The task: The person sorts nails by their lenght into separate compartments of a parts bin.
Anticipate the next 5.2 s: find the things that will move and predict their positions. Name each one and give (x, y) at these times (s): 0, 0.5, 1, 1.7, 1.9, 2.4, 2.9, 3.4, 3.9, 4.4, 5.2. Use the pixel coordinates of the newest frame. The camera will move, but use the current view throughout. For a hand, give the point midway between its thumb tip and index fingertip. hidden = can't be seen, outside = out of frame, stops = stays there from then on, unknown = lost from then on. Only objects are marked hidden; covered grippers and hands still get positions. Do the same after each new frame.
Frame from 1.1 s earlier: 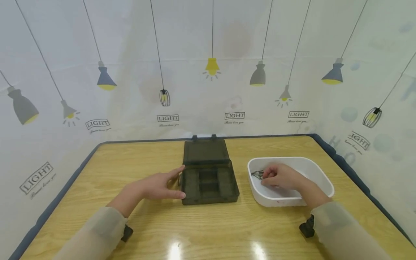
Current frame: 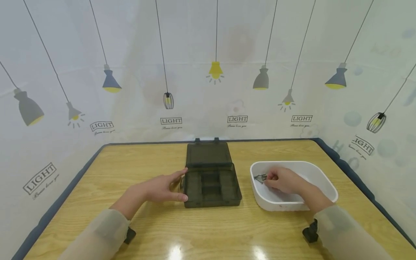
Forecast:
thin metal nail: hidden hidden (246, 168) (203, 176) (198, 178) (192, 184) (194, 191) stops
right hand: (264, 181) (262, 174) (246, 168) (206, 175) (201, 176) (196, 180) (213, 173) (259, 172) (260, 181) stops

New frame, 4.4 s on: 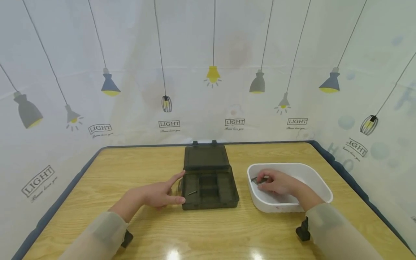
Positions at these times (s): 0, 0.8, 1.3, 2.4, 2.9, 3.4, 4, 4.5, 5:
thin metal nail: hidden hidden hidden (255, 167) (232, 167) (210, 172) (193, 180) (190, 185) hidden
right hand: (256, 182) (256, 182) (256, 182) (253, 168) (233, 167) (213, 172) (196, 179) (194, 181) (215, 173)

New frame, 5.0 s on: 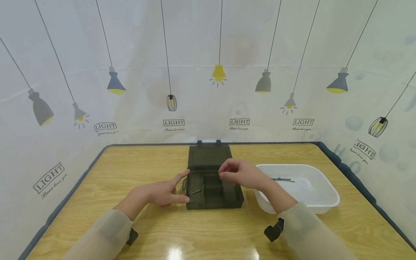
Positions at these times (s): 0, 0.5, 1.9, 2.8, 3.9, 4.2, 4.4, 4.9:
thin metal nail: hidden hidden hidden hidden (227, 170) (215, 175) (209, 175) (199, 179)
right hand: (220, 173) (259, 174) (268, 185) (268, 184) (229, 169) (218, 171) (213, 171) (203, 175)

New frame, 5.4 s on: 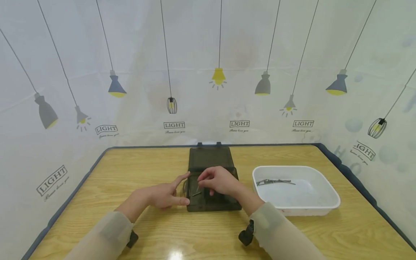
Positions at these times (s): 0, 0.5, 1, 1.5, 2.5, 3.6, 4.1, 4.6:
right hand: (200, 180) (206, 177) (244, 167) (263, 174) (267, 182) stops

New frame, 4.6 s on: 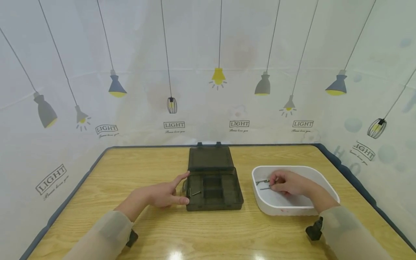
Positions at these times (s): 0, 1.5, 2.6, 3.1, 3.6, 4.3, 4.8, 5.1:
thin metal nail: hidden (237, 169) (203, 173) (199, 181) (192, 191) stops
right hand: (268, 184) (237, 163) (205, 168) (201, 176) (204, 174) (244, 171) (261, 185) (258, 183)

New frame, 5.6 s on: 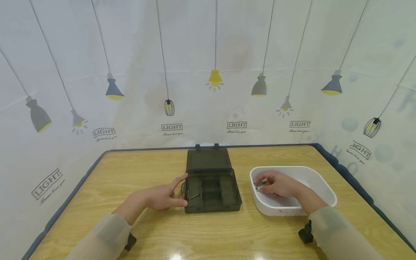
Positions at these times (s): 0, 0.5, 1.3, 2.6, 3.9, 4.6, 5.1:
thin metal nail: hidden hidden (260, 187) (232, 170) (193, 193) stops
right hand: (255, 185) (258, 186) (258, 186) (233, 169) (198, 180) (230, 173) (270, 176)

